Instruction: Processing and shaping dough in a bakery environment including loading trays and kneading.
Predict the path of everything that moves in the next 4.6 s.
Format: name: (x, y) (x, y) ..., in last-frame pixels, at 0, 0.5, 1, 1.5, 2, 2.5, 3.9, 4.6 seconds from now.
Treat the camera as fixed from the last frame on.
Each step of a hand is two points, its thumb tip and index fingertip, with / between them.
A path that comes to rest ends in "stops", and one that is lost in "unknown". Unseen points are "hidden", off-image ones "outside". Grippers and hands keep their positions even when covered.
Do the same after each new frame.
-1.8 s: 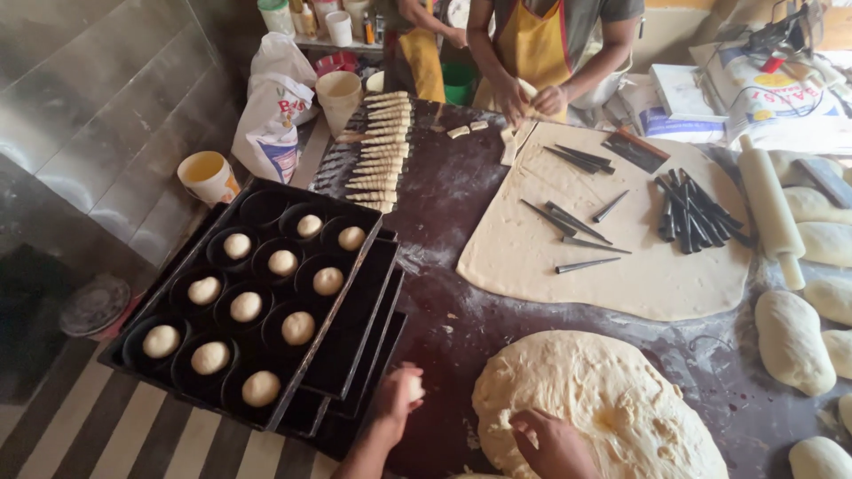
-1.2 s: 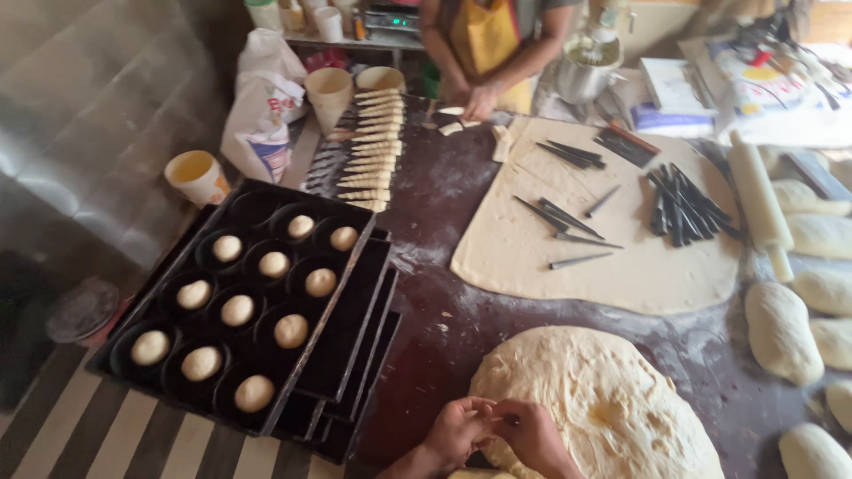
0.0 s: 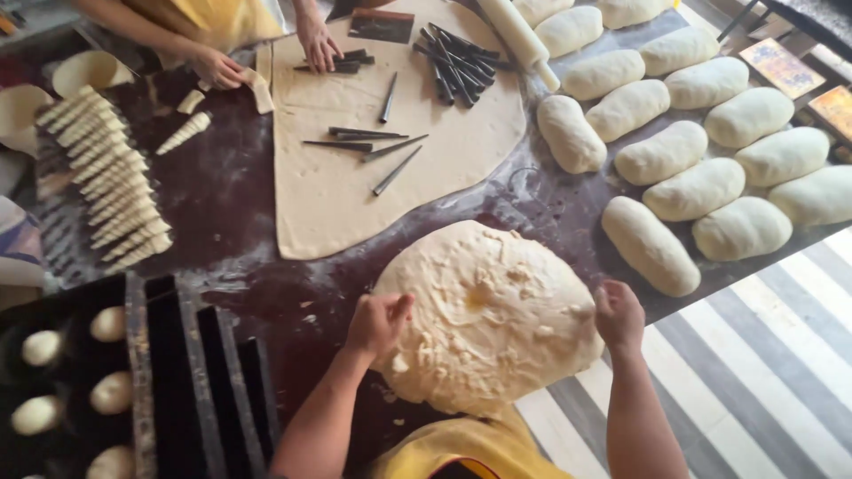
left hand: (415, 298)/(404, 310) (536, 199)/(528, 170) (554, 211)/(544, 183) (356, 303)/(349, 318) (303, 376)/(301, 367) (289, 396)/(281, 388) (314, 385)/(313, 386) (325, 404)/(321, 403)
right hand: (597, 288)/(599, 284) (623, 299)/(618, 302) (616, 302)/(614, 306) (601, 297)/(603, 305) (591, 304)/(596, 308) (583, 314)/(579, 311) (555, 303)/(549, 282) (405, 415)/(395, 402)

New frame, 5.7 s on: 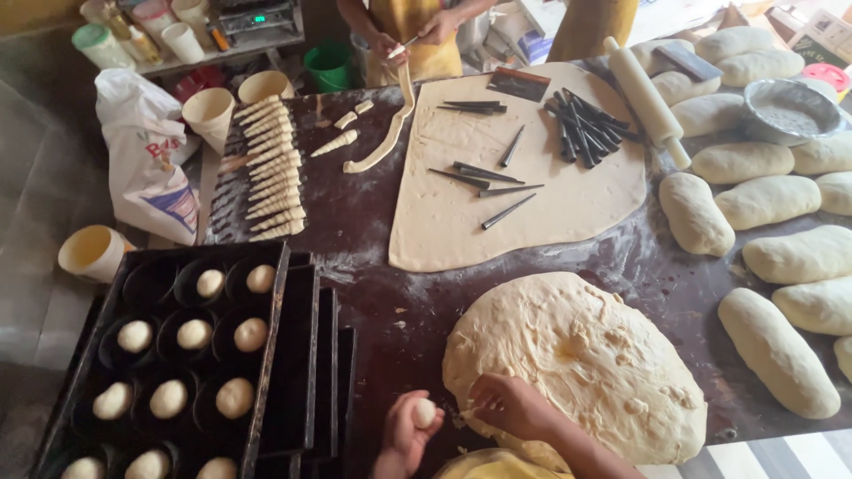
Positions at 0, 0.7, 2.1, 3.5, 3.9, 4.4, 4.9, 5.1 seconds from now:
small round dough ball: (423, 412) hidden hidden hidden (119, 290) stops
small round dough ball: (134, 335) (134, 335) (134, 335) (134, 335) (134, 335) (139, 313) (359, 403) hidden
left hand: (418, 399)/(423, 394) (418, 419)/(414, 397) (412, 392)/(410, 384) unknown
right hand: (478, 416)/(473, 399) (502, 402)/(496, 384) (502, 387)/(498, 379) (501, 374)/(494, 365) (509, 370)/(503, 359) (437, 405)/(422, 390) (478, 388)/(468, 379) (476, 395)/(467, 387)

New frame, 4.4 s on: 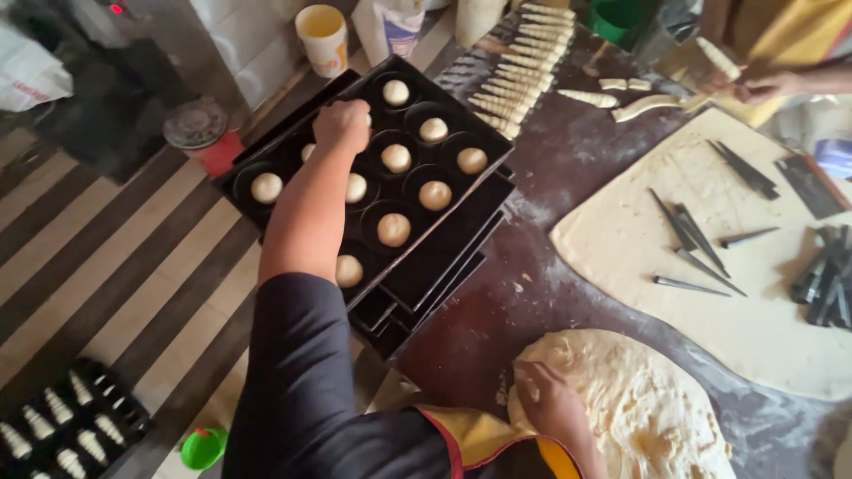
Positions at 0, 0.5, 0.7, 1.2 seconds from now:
small round dough ball: (363, 121) (485, 333) hidden hidden
left hand: (367, 129)/(362, 110) (481, 339)/(493, 324) (475, 387)/(473, 380) (468, 386)/(466, 384)
right hand: (522, 386)/(519, 364) (558, 403)/(556, 389) (555, 407)/(553, 394) (564, 425)/(558, 412)

